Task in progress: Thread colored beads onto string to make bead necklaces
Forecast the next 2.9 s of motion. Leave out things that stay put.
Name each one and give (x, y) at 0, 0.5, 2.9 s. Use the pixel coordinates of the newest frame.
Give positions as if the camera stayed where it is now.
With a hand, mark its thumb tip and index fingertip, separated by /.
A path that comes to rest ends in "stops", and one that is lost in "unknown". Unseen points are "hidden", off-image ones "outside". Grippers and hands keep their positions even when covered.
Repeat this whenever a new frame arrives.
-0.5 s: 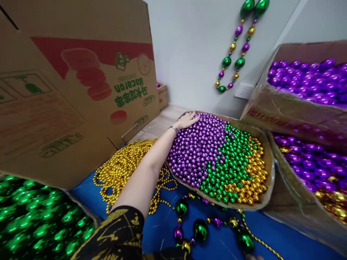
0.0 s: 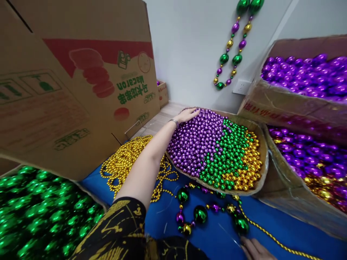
cardboard box of large green beads: (43, 213) (43, 213) outside
left hand: (200, 111)/(199, 109) (162, 125)/(165, 118) unknown

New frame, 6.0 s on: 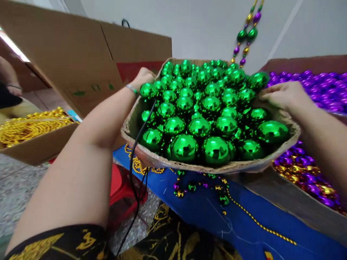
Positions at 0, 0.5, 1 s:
cardboard box of large green beads: (206, 116) (208, 109) (200, 106)
left hand: (155, 82)/(159, 83) (161, 76)/(163, 74) (162, 76)/(164, 72)
right hand: (259, 98)/(259, 96) (277, 78)/(278, 97) (264, 91)/(266, 100)

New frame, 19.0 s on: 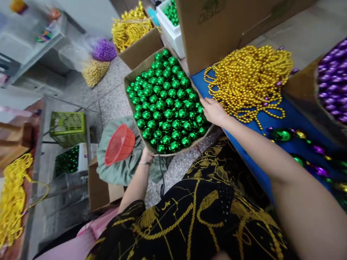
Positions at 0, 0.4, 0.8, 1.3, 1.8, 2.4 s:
small purple bead: hidden (257, 152) (257, 152) (263, 130) hidden hidden
left hand: (160, 139)/(161, 139) (221, 134)/(218, 129) (260, 157)/(259, 151) (273, 136)/(271, 133) (270, 131)/(270, 128) outside
right hand: (205, 110)/(200, 100) (224, 167)/(215, 159) (306, 210)/(289, 198) (311, 234)/(296, 219) outside (327, 231)/(324, 221)

